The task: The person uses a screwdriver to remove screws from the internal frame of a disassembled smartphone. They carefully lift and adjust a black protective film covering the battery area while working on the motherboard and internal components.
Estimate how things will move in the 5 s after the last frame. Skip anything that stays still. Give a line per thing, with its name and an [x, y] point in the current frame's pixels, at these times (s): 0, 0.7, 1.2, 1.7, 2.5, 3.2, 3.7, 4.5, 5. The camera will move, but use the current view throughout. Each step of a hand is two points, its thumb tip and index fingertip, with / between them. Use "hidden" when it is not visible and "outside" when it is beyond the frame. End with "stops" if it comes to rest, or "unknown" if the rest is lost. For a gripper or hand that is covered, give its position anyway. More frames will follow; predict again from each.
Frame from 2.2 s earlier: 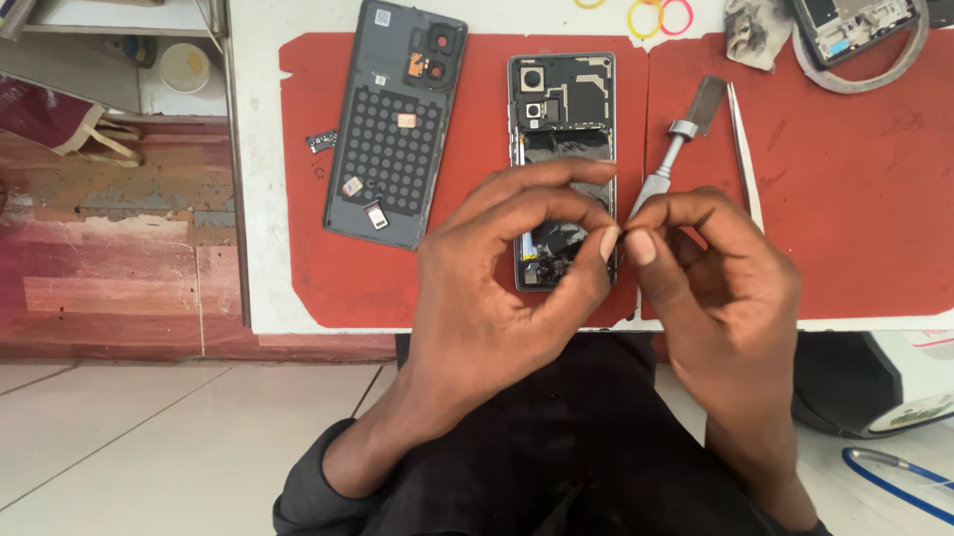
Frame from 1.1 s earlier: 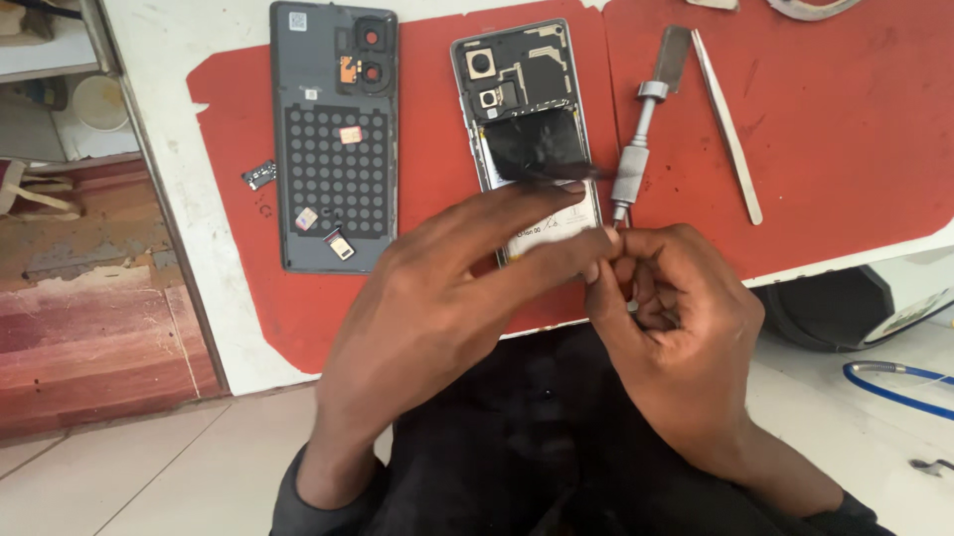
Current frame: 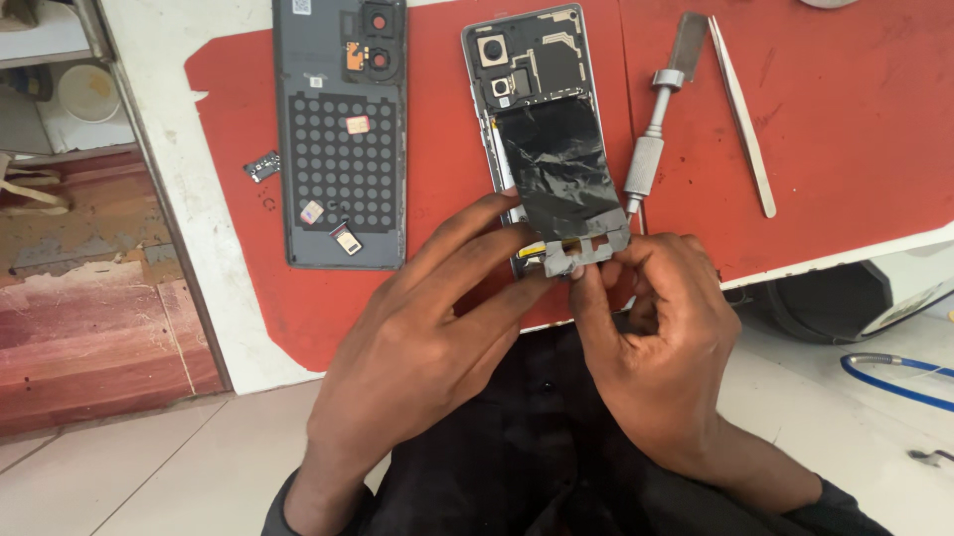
black protective film: [560, 176] [565, 174] [553, 172] [549, 172] [543, 174] [536, 188] [534, 182] stops
left hand: [532, 311]/[545, 281] [524, 303]/[536, 266] [531, 293]/[529, 266] [516, 290]/[534, 254] [513, 294]/[524, 258] [517, 334]/[531, 297] [535, 316]/[525, 279] [514, 316]/[489, 261] [513, 315]/[494, 274]
right hand: [583, 264]/[609, 269] [588, 265]/[618, 264] [586, 271]/[603, 257] [577, 273]/[588, 254] [575, 275]/[594, 255] [599, 264]/[605, 228] [591, 271]/[600, 244] [579, 272]/[574, 248] [596, 286]/[564, 271]

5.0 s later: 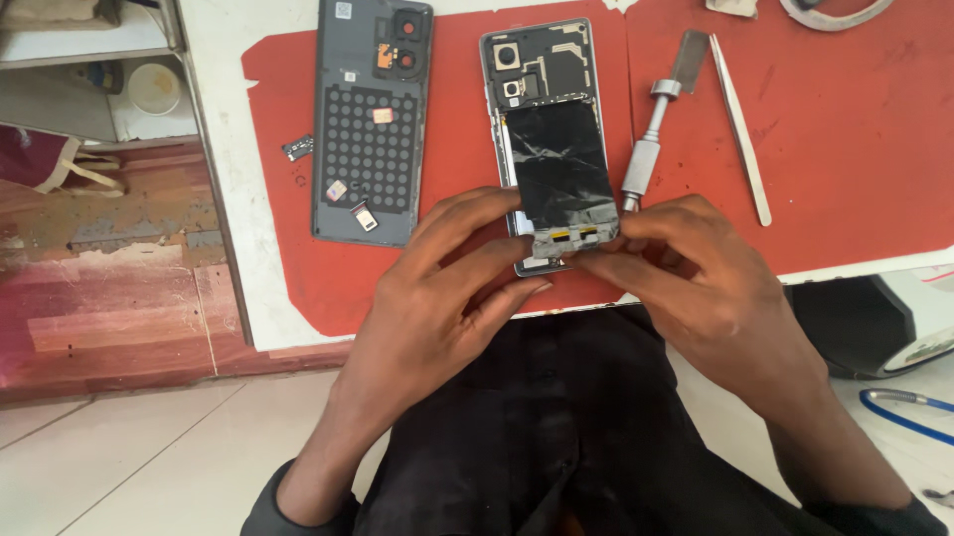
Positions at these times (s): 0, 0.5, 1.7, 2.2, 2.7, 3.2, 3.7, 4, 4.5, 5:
black protective film: [562, 170] [563, 116] [573, 112] [563, 127] [564, 134] [552, 103] [545, 99] [542, 54] [538, 53] [536, 146]
left hand: [539, 292]/[523, 255] [554, 287]/[533, 143] [561, 288]/[539, 139] [526, 248]/[526, 157] [538, 255]/[527, 162] [528, 254]/[533, 139] [511, 258]/[515, 143] [514, 260]/[521, 132] [519, 260]/[549, 116] [503, 231]/[434, 105]
right hand: [616, 275]/[587, 257] [622, 284]/[590, 266] [602, 281]/[582, 253] [598, 297]/[575, 255] [585, 292]/[570, 262] [576, 280]/[569, 255] [575, 277]/[565, 254] [568, 282]/[559, 257] [569, 278]/[559, 255] [623, 199]/[661, 121]

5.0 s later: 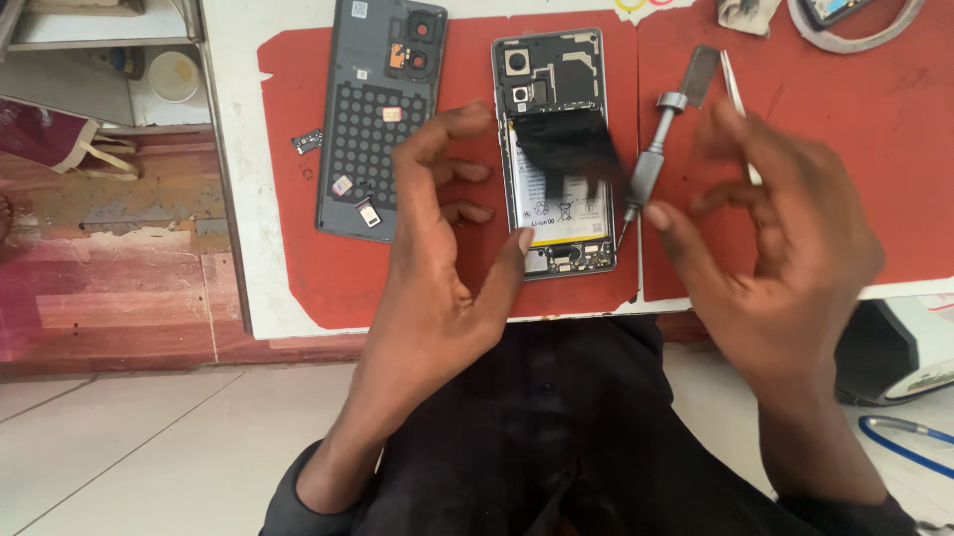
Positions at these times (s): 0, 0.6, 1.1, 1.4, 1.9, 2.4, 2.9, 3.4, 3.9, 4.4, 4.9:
black protective film: [568, 152] [566, 161] [573, 168] [573, 169] [573, 169] [573, 169] [573, 169] [579, 157] [595, 140] [595, 133] [591, 155]
silver precision screwdriver: [651, 162] [651, 162] [666, 145] [685, 131] [683, 129] [683, 128] [684, 138] stops
small black cover plate: [307, 143] [307, 143] [307, 143] [307, 143] [307, 124] [406, 135] [608, 283] [619, 262] [586, 250] [579, 253] [589, 256]
left hand: [528, 235]/[469, 106] [486, 271]/[538, 202] [546, 261]/[557, 219] [329, 139]/[313, 115] [301, 140]/[287, 131] [361, 173]/[346, 150] [554, 301]/[562, 272] [560, 234]/[555, 172] [538, 224]/[536, 198] [548, 250]/[581, 194] [561, 254]/[566, 175]
right hand: [651, 209]/[696, 134] [647, 235]/[601, 207] [655, 158]/[707, 82] [691, 127]/[733, 50] [684, 133]/[719, 68] [674, 141]/[712, 96] [647, 296]/[629, 256] [656, 266]/[651, 229] [622, 259]/[620, 229] [622, 259]/[605, 238] [623, 248]/[619, 219]

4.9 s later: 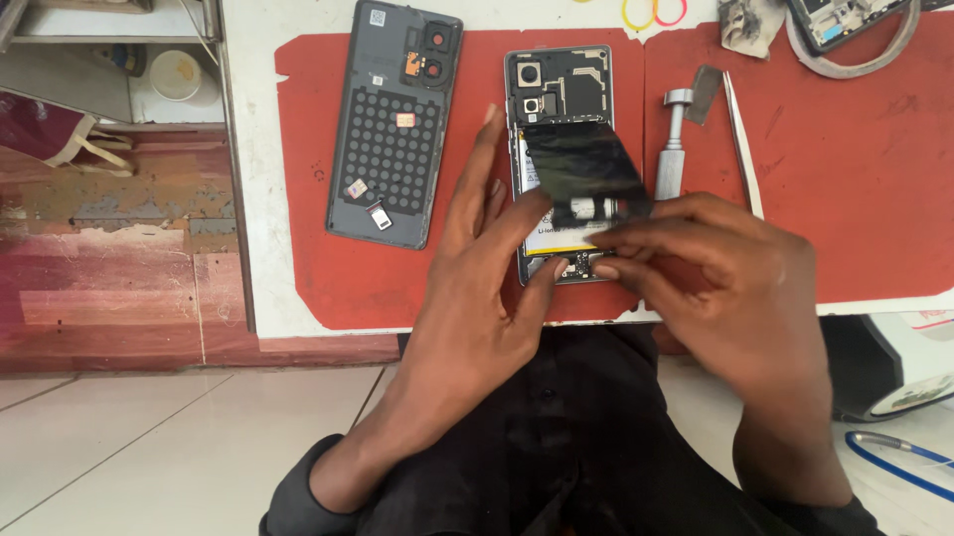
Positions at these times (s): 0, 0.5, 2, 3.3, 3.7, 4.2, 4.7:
black protective film: [583, 173] [582, 165] [567, 168] hidden [601, 192] stops
silver precision screwdriver: [671, 161] [671, 161] [671, 161] [507, 141] [602, 139] [641, 232] [639, 235]
small black cover plate: [580, 268] [577, 268] [580, 265] hidden [612, 278] stops
left hand: [552, 265]/[559, 191] [551, 263]/[577, 188] [550, 263]/[557, 216] [441, 250]/[394, 168] [432, 248]/[392, 174] [565, 317]/[571, 247] [567, 313]/[570, 245]
right hand: [611, 261]/[608, 233] [615, 254]/[617, 224] [616, 259]/[617, 225] [501, 159]/[553, 31] [597, 153]/[681, 31] [623, 233]/[695, 146] [621, 241]/[699, 150]

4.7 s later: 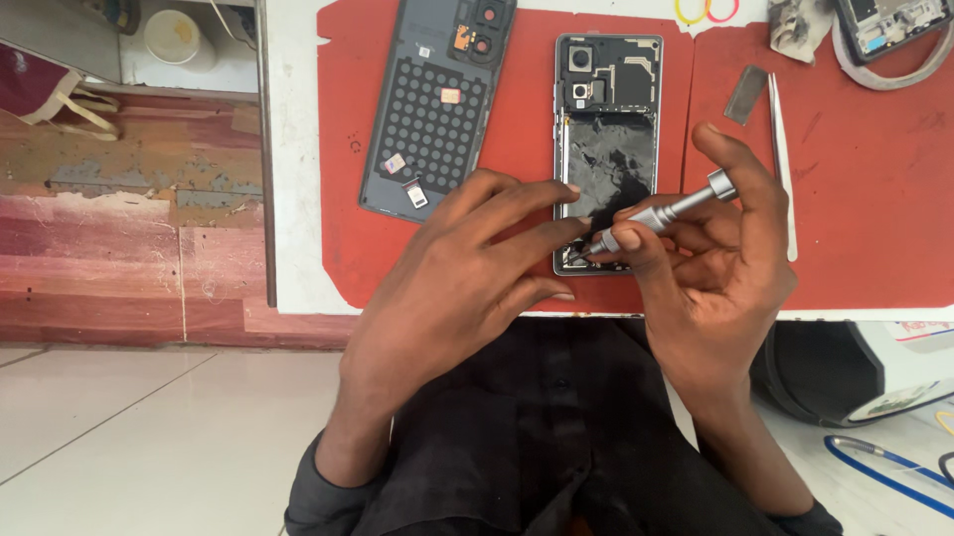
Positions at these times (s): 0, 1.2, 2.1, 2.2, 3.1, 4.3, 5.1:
silver precision screwdriver: [647, 220] [597, 270] [598, 193] [584, 196] [702, 230] stops
left hand: [568, 295]/[576, 227] [548, 284]/[556, 221] [409, 157]/[403, 137] [412, 157]/[409, 142] [607, 307]/[607, 267] stops
right hand: [627, 227]/[712, 140] [587, 287]/[609, 257] [591, 212]/[668, 110] [568, 206]/[631, 108] [691, 228]/[768, 152] stops

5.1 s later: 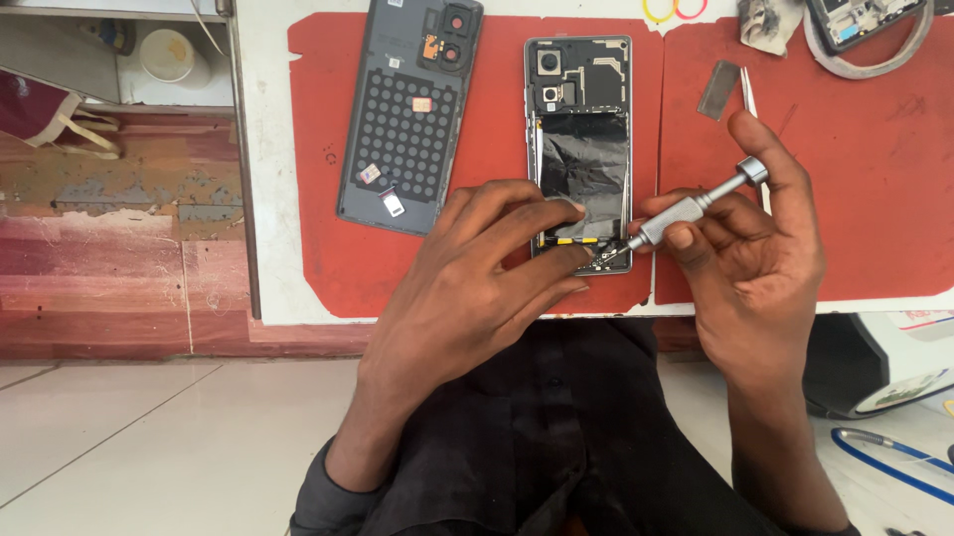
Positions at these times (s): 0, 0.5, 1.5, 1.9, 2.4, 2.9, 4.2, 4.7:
black protective film: [583, 174] [581, 176] [582, 180] [586, 180] [579, 191] [579, 191] [601, 178] [609, 174]
silver precision screwdriver: [678, 216] [678, 217] [642, 271] [640, 275] [645, 268] [607, 144] [698, 219] [677, 232]
left hand: [585, 298]/[581, 258] [584, 299]/[581, 259] [576, 296]/[575, 271] [580, 298]/[573, 277] [559, 280]/[576, 251] [559, 342]/[571, 271] [558, 302]/[573, 226] [563, 305]/[566, 215]
right hand: [668, 220]/[736, 135] [669, 221]/[739, 135] [665, 264]/[669, 242] [661, 264]/[658, 251] [672, 264]/[668, 225] [585, 170]/[698, 52] [678, 231]/[762, 138] [652, 247]/[747, 159]

